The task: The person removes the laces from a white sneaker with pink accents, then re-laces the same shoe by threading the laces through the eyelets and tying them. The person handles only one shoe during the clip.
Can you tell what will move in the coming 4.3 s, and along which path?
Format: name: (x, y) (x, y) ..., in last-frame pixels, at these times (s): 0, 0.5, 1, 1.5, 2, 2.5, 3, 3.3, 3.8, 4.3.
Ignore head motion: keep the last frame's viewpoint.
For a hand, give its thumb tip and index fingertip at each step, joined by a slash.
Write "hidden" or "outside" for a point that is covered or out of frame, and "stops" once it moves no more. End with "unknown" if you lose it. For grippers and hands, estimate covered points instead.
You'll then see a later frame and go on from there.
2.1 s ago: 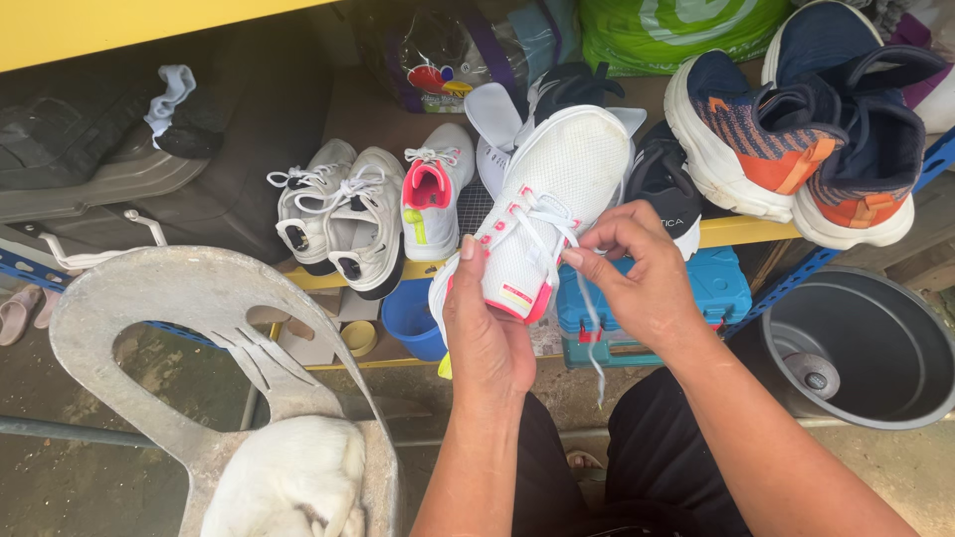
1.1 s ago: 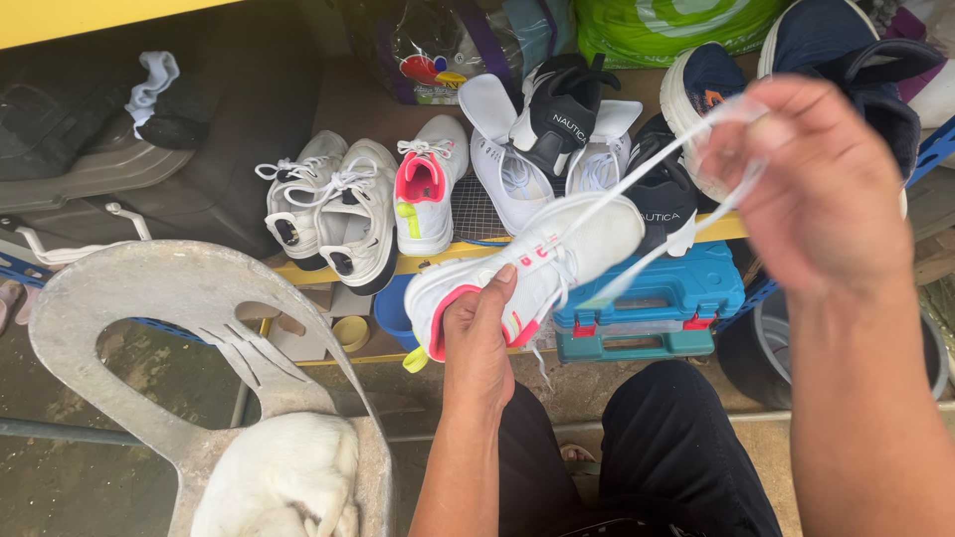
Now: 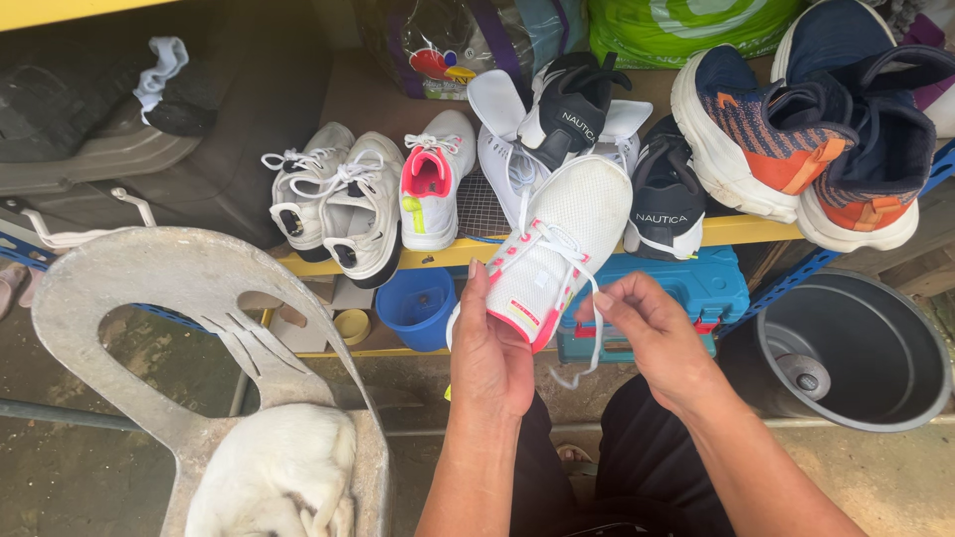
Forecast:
white sneaker with pink accents: (549, 251) (467, 251) (437, 253) (503, 290) (585, 296) (618, 239) (570, 217) (561, 227) (571, 235) (576, 233)
white shoelace: (588, 280) (634, 258) (655, 273) (551, 291) (569, 316) (590, 280) (610, 255) (608, 267) (601, 276) (554, 280)
left hand: (470, 267)/(511, 250) (430, 267)/(460, 246) (398, 275)/(430, 253) (484, 282)/(517, 291) (527, 258)/(518, 225) (645, 319)/(577, 257) (576, 281)/(499, 223) (551, 283)/(478, 232) (561, 290)/(481, 240) (574, 302)/(479, 238)
right hand: (603, 299)/(598, 305) (831, 293)/(808, 290) (843, 270)/(826, 272) (602, 263)/(584, 225) (579, 292)/(577, 235) (683, 236)/(634, 218) (681, 282)/(676, 276) (726, 277)/(724, 290) (673, 287)/(677, 269) (579, 270)/(567, 249)

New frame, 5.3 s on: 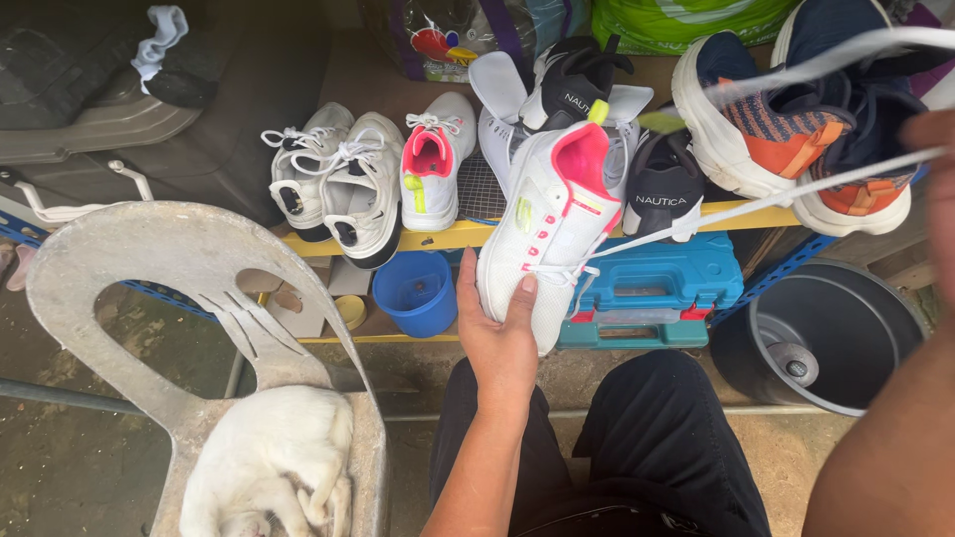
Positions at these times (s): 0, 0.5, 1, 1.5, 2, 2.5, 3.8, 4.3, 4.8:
white sneaker with pink accents: (549, 227) (541, 221) (538, 223) (588, 200) (594, 209) (605, 239) (587, 230) stops
white shoelace: hidden hidden (742, 277) (605, 295) (604, 274) (593, 280) stops
left hand: (530, 279)/(471, 250) (522, 278)/(465, 251) (520, 279)/(462, 251) (561, 276)/(499, 236) (572, 280)/(517, 239) (565, 257)/(546, 241) (574, 273)/(535, 221) (575, 272)/(572, 261) (580, 277)/(561, 244)

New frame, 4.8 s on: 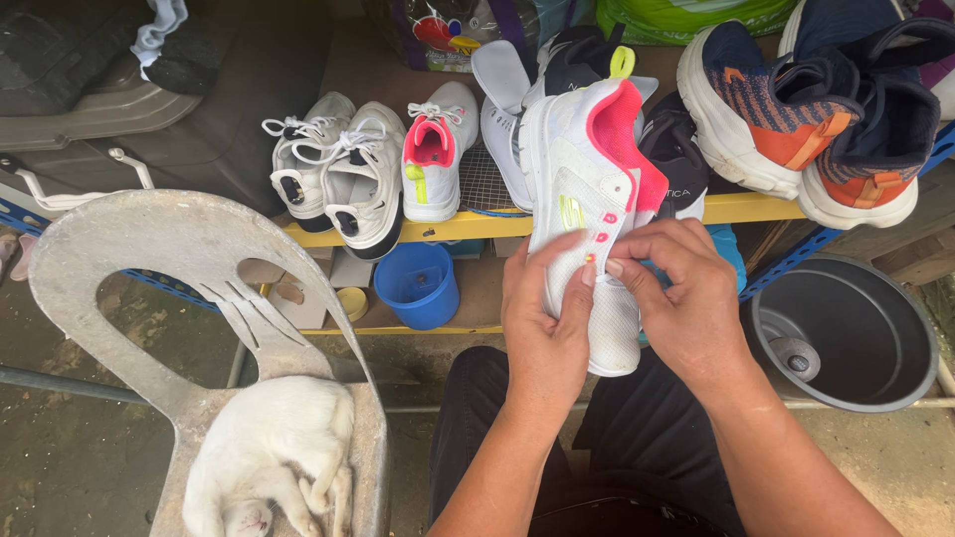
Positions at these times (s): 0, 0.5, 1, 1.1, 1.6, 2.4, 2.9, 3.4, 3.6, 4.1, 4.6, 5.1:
white sneaker with pink accents: (594, 221) (614, 218) (597, 243) (584, 247) (565, 245) (570, 236) (573, 144) (589, 142) stops
white shoelace: (609, 277) (615, 296) (639, 227) (682, 174) (580, 290) (580, 277) (569, 171) (583, 173) (589, 172) (577, 186) (573, 181) (568, 178)
left hand: (590, 273)/(571, 240) (591, 283)/(549, 209) (569, 295)/(546, 222) (557, 297)/(538, 227) (538, 276)/(525, 222) (510, 273)/(530, 232) (534, 198)/(533, 166) (553, 180)/(557, 152) (563, 172)/(566, 159) (568, 170)/(551, 185) (544, 171)/(537, 195) (552, 189)/(553, 155)
right hand: (614, 267)/(619, 256) (635, 272)/(633, 239) (741, 147)/(735, 156) (851, 65)/(838, 81) (583, 262)/(586, 244) (621, 173)/(619, 157) (598, 180)/(597, 170) (594, 186)/(594, 166) (591, 185)/(594, 167) (588, 194)/(586, 183) (590, 197)/(588, 167) (596, 188)/(596, 176)

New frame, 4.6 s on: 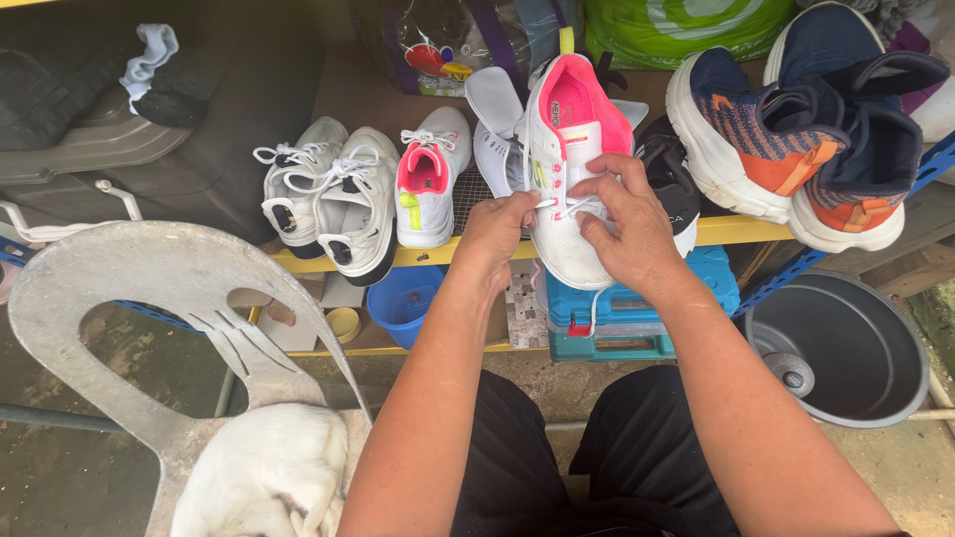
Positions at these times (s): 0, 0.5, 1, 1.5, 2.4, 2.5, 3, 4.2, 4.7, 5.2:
left hand: (535, 194)/(528, 219) (543, 215)/(544, 182) (540, 209)/(549, 187) (540, 214)/(551, 195) (548, 198)/(538, 213) (547, 202)/(534, 227) (560, 203)/(547, 193) (537, 202)/(531, 208) (539, 219)/(534, 211) (537, 207)/(544, 198)
right hand: (581, 222)/(578, 193) (587, 214)/(587, 203) (581, 222)/(568, 203) (575, 214)/(573, 196) (574, 219)/(574, 197) (577, 216)/(576, 186) (586, 214)/(588, 190) (570, 200)/(579, 195) (609, 221)/(629, 178) (619, 211)/(628, 198)

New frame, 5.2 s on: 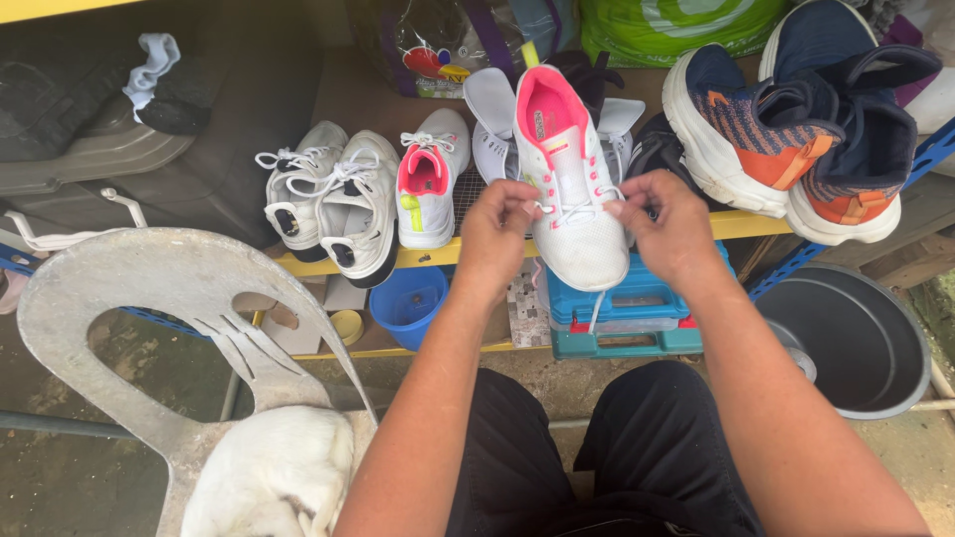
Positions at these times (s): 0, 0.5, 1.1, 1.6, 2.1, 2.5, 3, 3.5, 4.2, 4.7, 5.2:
white sneaker with pink accents: (570, 176) (567, 174) (570, 169) (571, 179) (564, 187) (551, 153) (566, 194) (561, 193) (557, 211) (523, 209) (498, 218)
white shoelace: (576, 209) (591, 208) (602, 206) (570, 212) (565, 219) (609, 262) (638, 223) (614, 227) (651, 201) (659, 229) (589, 280)
left hand: (532, 205)/(540, 196) (571, 227)/(570, 212) (579, 209)/(572, 214) (511, 218)/(518, 203) (500, 191)/(504, 184) (602, 186)/(620, 155) (815, 249)/(802, 222) (540, 233)/(498, 213) (537, 263)/(511, 246) (487, 267)/(490, 238) (478, 280)/(461, 244)
right hand: (614, 208)/(622, 196) (623, 194)/(625, 188) (622, 196)/(623, 194) (612, 195)/(619, 203) (609, 183)/(615, 197) (592, 192)/(592, 203) (601, 222)/(597, 230) (617, 207)/(606, 221) (704, 187)/(674, 185) (710, 249)/(706, 233) (749, 312)/(753, 299)

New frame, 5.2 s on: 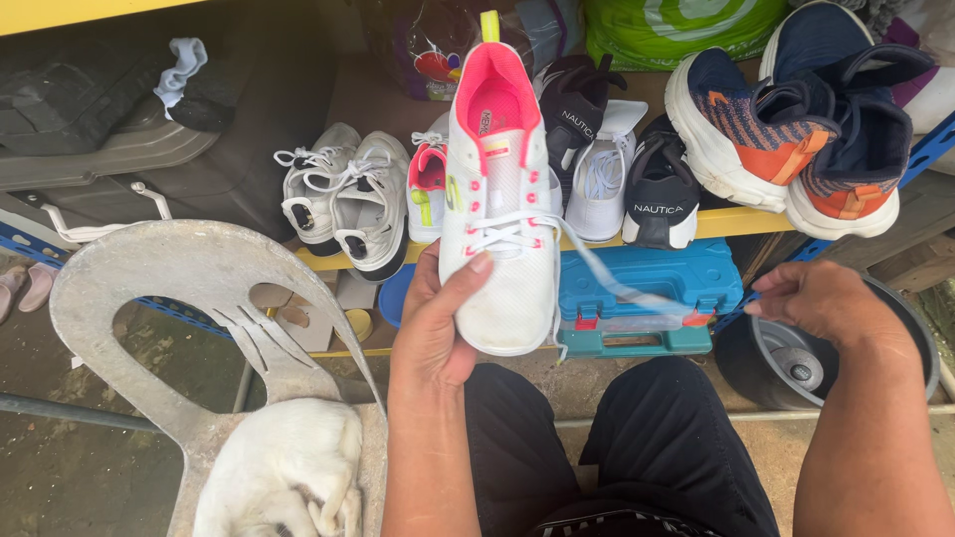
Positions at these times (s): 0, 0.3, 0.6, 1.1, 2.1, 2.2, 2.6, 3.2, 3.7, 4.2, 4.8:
white sneaker with pink accents: (501, 201) (522, 208) (529, 209) (545, 213) (436, 214) (461, 214) (511, 216) (368, 222) (373, 223) (500, 201) (559, 208)
white shoelace: (589, 261) (548, 241) (554, 249) (575, 258) (557, 240) (563, 272) (554, 260) (613, 225) (635, 210) (598, 299) (594, 267)
left hand: (482, 260)/(467, 229) (524, 279)/(494, 222) (535, 284)/(493, 222) (547, 282)/(504, 226) (444, 242)/(406, 233) (465, 244)/(425, 230) (513, 252)/(467, 224) (384, 250)/(335, 250) (386, 248)/(341, 250) (510, 249)/(454, 223) (577, 259)/(515, 228)
right hand: (752, 299)/(757, 287) (651, 272)/(631, 272) (594, 275)/(578, 266) (598, 272)/(605, 264) (641, 264)/(637, 252) (614, 269)/(608, 257) (570, 261)/(567, 264) (809, 222)/(799, 214) (888, 220)/(883, 191) (670, 213)/(663, 200) (590, 253)/(593, 234)

